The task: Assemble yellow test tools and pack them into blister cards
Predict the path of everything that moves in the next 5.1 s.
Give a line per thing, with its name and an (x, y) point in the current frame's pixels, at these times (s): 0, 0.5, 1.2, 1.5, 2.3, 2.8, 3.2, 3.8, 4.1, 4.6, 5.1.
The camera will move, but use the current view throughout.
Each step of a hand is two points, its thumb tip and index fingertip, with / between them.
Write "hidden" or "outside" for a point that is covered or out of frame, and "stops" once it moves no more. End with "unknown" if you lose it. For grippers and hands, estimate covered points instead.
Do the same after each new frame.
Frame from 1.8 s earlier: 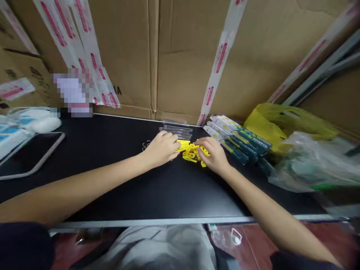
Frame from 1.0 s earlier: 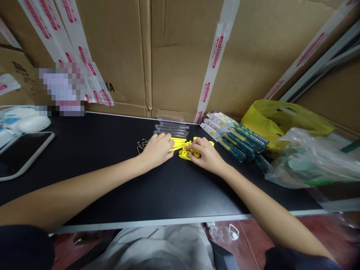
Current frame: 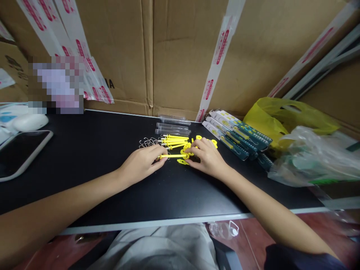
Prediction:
yellow plastic rod with spring: (172, 156) (172, 157) (172, 160) (173, 159) (174, 160) (178, 160) (169, 143) (160, 138) (160, 139) stops
yellow round cap: (186, 156) (187, 157) (185, 161) (186, 159) (187, 160) (176, 160) (162, 146) hidden hidden hidden hidden
left hand: (165, 158)/(165, 159) (165, 158)/(165, 159) (169, 160)/(168, 162) (168, 159)/(168, 161) (168, 162)/(169, 161) (169, 162)/(169, 162) (159, 146)/(156, 147) (160, 142)/(160, 150) (160, 143)/(163, 146) (160, 144)/(163, 143) (159, 144)/(161, 145)
right hand: (186, 159)/(185, 153) (186, 160)/(187, 154) (185, 166)/(185, 158) (188, 163)/(186, 157) (189, 164)/(188, 159) (186, 169)/(182, 157) (194, 153)/(191, 150) (183, 163)/(181, 161) (168, 160)/(170, 157) (172, 156)/(171, 157) (173, 153)/(170, 155)

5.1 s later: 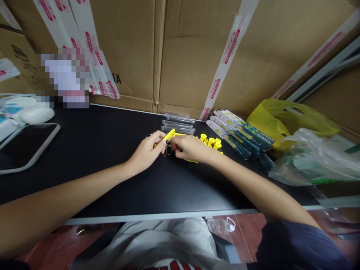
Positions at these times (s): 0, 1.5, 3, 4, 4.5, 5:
yellow plastic rod with spring: (166, 138) (171, 155) (174, 157) (175, 161) stops
bent metal wire hook: (170, 148) (183, 159) (182, 158) hidden hidden hidden
left hand: (166, 141)/(168, 143) (180, 159)/(175, 164) (173, 159)/(175, 164) (172, 163)/(170, 166) (171, 164)/(167, 168) (171, 165)/(166, 169)
right hand: (178, 151)/(176, 152) (177, 164)/(180, 161) (182, 159)/(189, 162) (181, 163)/(187, 166) stops

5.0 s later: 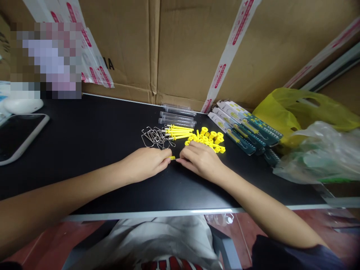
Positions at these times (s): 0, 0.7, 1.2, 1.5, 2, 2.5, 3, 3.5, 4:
yellow plastic rod with spring: (172, 158) (173, 159) (173, 158) (173, 157) (170, 154) (172, 157) (172, 156) (173, 155) (179, 160)
left hand: (169, 160)/(163, 164) (168, 160)/(164, 165) (169, 160)/(165, 164) (169, 159)/(169, 161) (172, 155)/(170, 155) (175, 158)/(173, 157) (175, 158)/(171, 158) (173, 156)/(171, 156) (176, 162)/(173, 168)
right hand: (178, 159)/(185, 161) (178, 159)/(184, 164) (179, 158)/(185, 164) (179, 157)/(185, 165) (175, 162)/(186, 164) (174, 171)/(176, 154) (173, 170)/(177, 159) (174, 168)/(177, 155) (175, 169)/(180, 153)

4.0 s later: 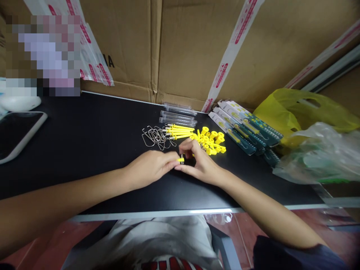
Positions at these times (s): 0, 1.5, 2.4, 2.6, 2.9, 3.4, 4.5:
yellow plastic rod with spring: (180, 160) (174, 140) (163, 148) (164, 148) (164, 148) (163, 141) (163, 151)
yellow round cap: hidden (177, 145) (155, 161) (157, 163) (157, 162) hidden hidden
bent metal wire hook: (182, 160) hidden (144, 166) (146, 166) (147, 165) (133, 174) hidden
left hand: (177, 162)/(173, 168) (173, 134)/(170, 134) (173, 138)/(170, 132) (173, 140)/(170, 134) (173, 141)/(170, 134) (167, 146)/(170, 140) (175, 151)/(173, 154)
right hand: (176, 169)/(181, 153) (177, 156)/(183, 165) (193, 140)/(192, 141) (194, 142)/(190, 140) (191, 145)/(188, 140) (193, 144)/(190, 142) (187, 147)/(187, 148)

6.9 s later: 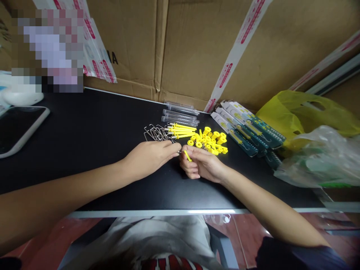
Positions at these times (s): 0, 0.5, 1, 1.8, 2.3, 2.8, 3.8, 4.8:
left hand: (175, 152)/(172, 154) (174, 152)/(173, 154) (177, 151)/(175, 156) (172, 152)/(173, 153) (176, 154)/(172, 157) (178, 154)/(174, 159) (180, 153)/(179, 157) (178, 153)/(177, 158)

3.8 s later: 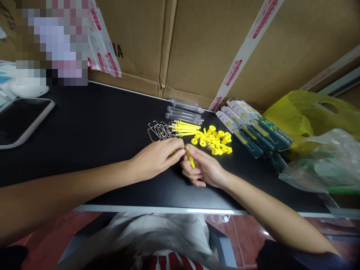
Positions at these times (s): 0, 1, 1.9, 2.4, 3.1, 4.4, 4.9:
flat yellow plastic tab: (191, 159) (190, 158) (190, 158) (191, 160) (187, 153) (188, 136) (188, 130)
left hand: (185, 151)/(183, 156) (183, 151)/(181, 157) (182, 152)/(177, 158) (183, 152)/(179, 158) (184, 150)/(178, 159) (184, 141)/(182, 148) (184, 140)/(181, 145)
right hand: (188, 149)/(188, 158) (188, 149)/(188, 160) (186, 149)/(187, 161) (187, 149)/(187, 160) (183, 154)/(187, 158) (199, 138)/(191, 131) (193, 120)/(187, 118)

